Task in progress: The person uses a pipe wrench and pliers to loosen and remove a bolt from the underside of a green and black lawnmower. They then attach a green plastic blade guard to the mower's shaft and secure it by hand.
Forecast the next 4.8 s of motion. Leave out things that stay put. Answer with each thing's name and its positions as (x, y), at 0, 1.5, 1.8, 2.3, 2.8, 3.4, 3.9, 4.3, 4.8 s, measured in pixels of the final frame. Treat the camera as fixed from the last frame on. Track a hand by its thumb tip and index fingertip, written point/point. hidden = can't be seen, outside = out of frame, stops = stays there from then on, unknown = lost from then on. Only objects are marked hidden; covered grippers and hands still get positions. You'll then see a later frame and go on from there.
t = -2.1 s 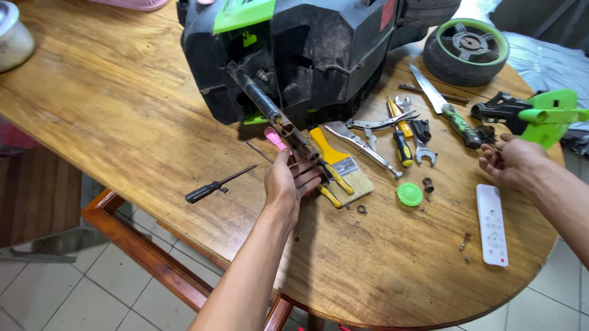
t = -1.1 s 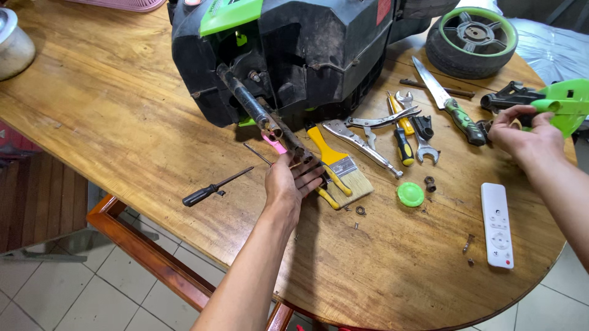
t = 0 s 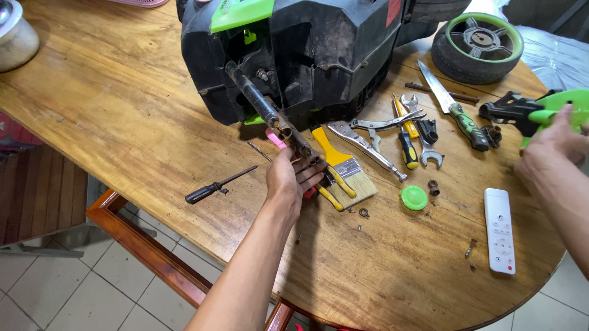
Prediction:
green plastic guard with black fork: (545, 112) (550, 106) (550, 106) (533, 112) (544, 121) (478, 141) (355, 176) (348, 196) (349, 200)
left hand: (287, 148)/(305, 151) (360, 166)/(370, 169) (405, 147)/(407, 153) (478, 126)/(471, 131) (530, 109)/(534, 121) (449, 142)/(456, 140) (311, 186)/(331, 180) (301, 181)/(321, 187) (304, 172)/(326, 184)
right hand: (573, 106)/(580, 127) (500, 146)/(513, 144) (528, 131)/(550, 124) (582, 100)/outside outside (538, 119)/(537, 102) (404, 145)/(393, 136) (402, 162)/(377, 166) (391, 185)/(374, 198)

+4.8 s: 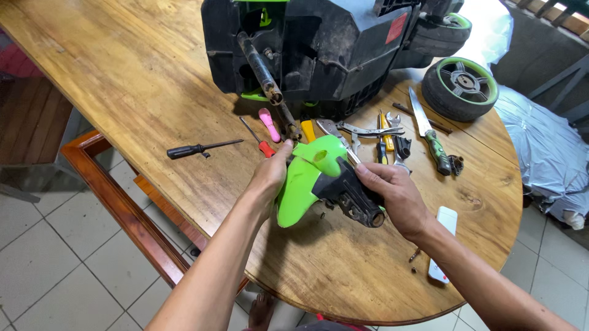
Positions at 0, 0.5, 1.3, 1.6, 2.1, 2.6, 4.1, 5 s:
green plastic guard with black fork: (322, 180) (323, 176) (317, 174) (301, 158) (287, 146) (278, 131) (272, 136) (274, 146)
left hand: (289, 144)/(305, 162) (295, 142)/(303, 146) (287, 145)/(291, 142) (266, 134)/(278, 144) (224, 121)/(251, 124) (249, 53)/(258, 72) (247, 49)/(255, 50) (251, 69)/(258, 69)
right hand: (361, 167)/(344, 179) (365, 164)/(346, 178) (354, 162)/(334, 175) (332, 132)/(315, 156) (308, 108)/(296, 137) (297, 88)/(288, 120) (316, 144)/(308, 152) (306, 148)/(297, 160)

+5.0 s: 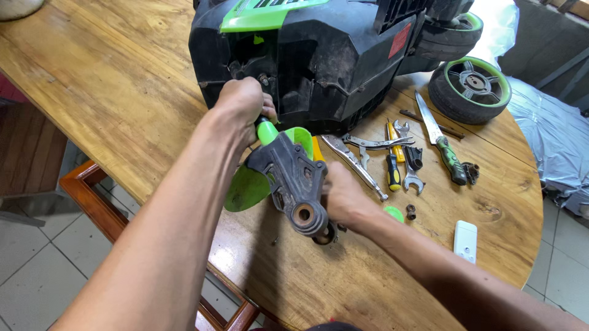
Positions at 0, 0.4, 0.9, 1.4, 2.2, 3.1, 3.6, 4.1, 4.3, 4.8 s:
green plastic guard with black fork: (281, 173) (280, 175) (296, 173) (305, 177) (298, 178) (299, 187) (313, 172) stops
black and green mower-like body: (308, 60) (308, 60) (295, 56) (306, 58) (301, 56) (304, 60) (303, 76) stops
left hand: (253, 92)/(260, 93) (256, 90)/(256, 91) (258, 87)/(260, 90) (251, 71)/(259, 80) (245, 69)/(249, 74) (247, 77)/(260, 94) (251, 104)/(283, 121) (255, 159)/(274, 166) (261, 165)/(280, 172) (264, 173)/(281, 176)
right hand: (316, 175)/(306, 187) (296, 188)/(294, 185) (302, 152)/(298, 162) (303, 141)/(297, 164) (281, 131)/(281, 159) (363, 133)/(346, 153) (399, 181)/(387, 193) (403, 185)/(407, 175) (395, 192)/(404, 196) (393, 192)/(401, 206)

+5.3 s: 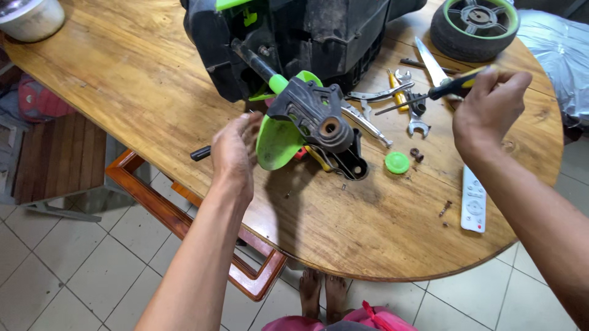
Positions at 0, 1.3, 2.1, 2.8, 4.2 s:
green plastic guard with black fork: (302, 120) (306, 108) (315, 118) (324, 116) (332, 119)
black and green mower-like body: (285, 39) (285, 39) (273, 19) (263, 14) (263, 19)
yellow and black screwdriver: (444, 90) hidden (348, 151) (275, 141) (286, 138)
left hand: (244, 116)/(260, 114) (267, 110)/(275, 102) (265, 66)/(268, 84) (266, 67)/(271, 84) (273, 71)/(271, 88)
right hand: (495, 71)/(499, 76) (336, 142)/(326, 143) (316, 171)/(296, 171) (278, 150)/(267, 159) (286, 147)/(274, 163)

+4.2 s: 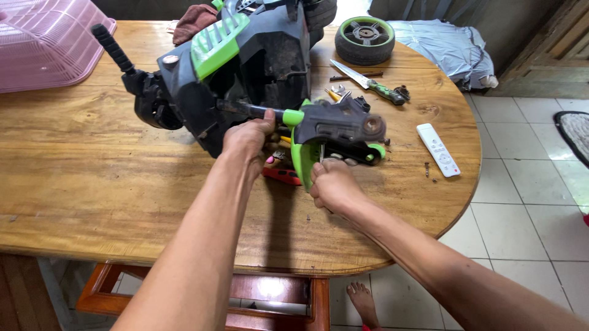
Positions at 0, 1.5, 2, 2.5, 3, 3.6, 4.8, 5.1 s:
green plastic guard with black fork: (329, 131) (324, 128) (320, 134) (329, 130) (323, 134) (318, 143) (297, 143) (298, 142)
black and green mower-like body: (241, 72) (236, 79) (255, 68) (255, 68) (254, 65) (256, 69) (248, 79) (248, 81)
yellow and black screwdriver: (322, 154) (381, 106) hidden hidden hidden (374, 115) stops
left hand: (273, 109)/(276, 124) (267, 105)/(271, 115) (259, 98)/(262, 100) (227, 93)/(234, 94) (227, 108)/(230, 108) (222, 106)/(236, 114) (252, 113)/(243, 115) (246, 111)/(245, 117)
right hand: (316, 165)/(314, 183) (362, 150)/(357, 151) (377, 138)/(377, 155) (337, 95)/(326, 123) (316, 113)/(310, 130) (316, 106)/(302, 142) (328, 142)/(323, 138) (326, 118)/(314, 127)

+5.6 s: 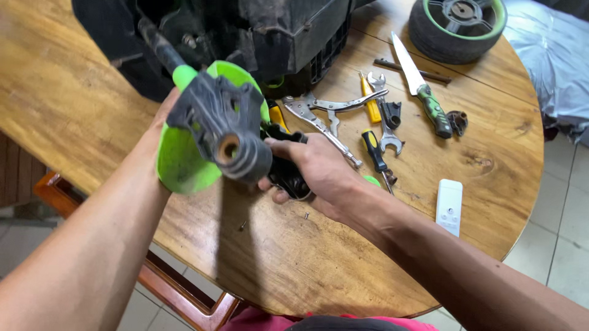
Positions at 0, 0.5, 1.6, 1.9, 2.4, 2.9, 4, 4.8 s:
green plastic guard with black fork: (214, 129) (176, 92) (105, 42) (119, 42) (138, 76) (135, 80) (134, 78) (141, 91)
black and green mower-like body: (221, 32) (234, 20) outside outside outside outside outside outside
left hand: (207, 79)/(221, 89) (169, 27)/(189, 27) (120, 5)/outside (118, 7)/outside (91, 74)/(117, 58) (34, 63)/(75, 80) (136, 45)/(162, 65) (144, 56)/(161, 70)
right hand: (277, 140)/(264, 154) (243, 109)/(229, 129) (185, 63)/(168, 73) (190, 61)/(173, 76) (200, 94)/(174, 106) (187, 103)/(157, 113) outside/(146, 8) outside/(130, 11)

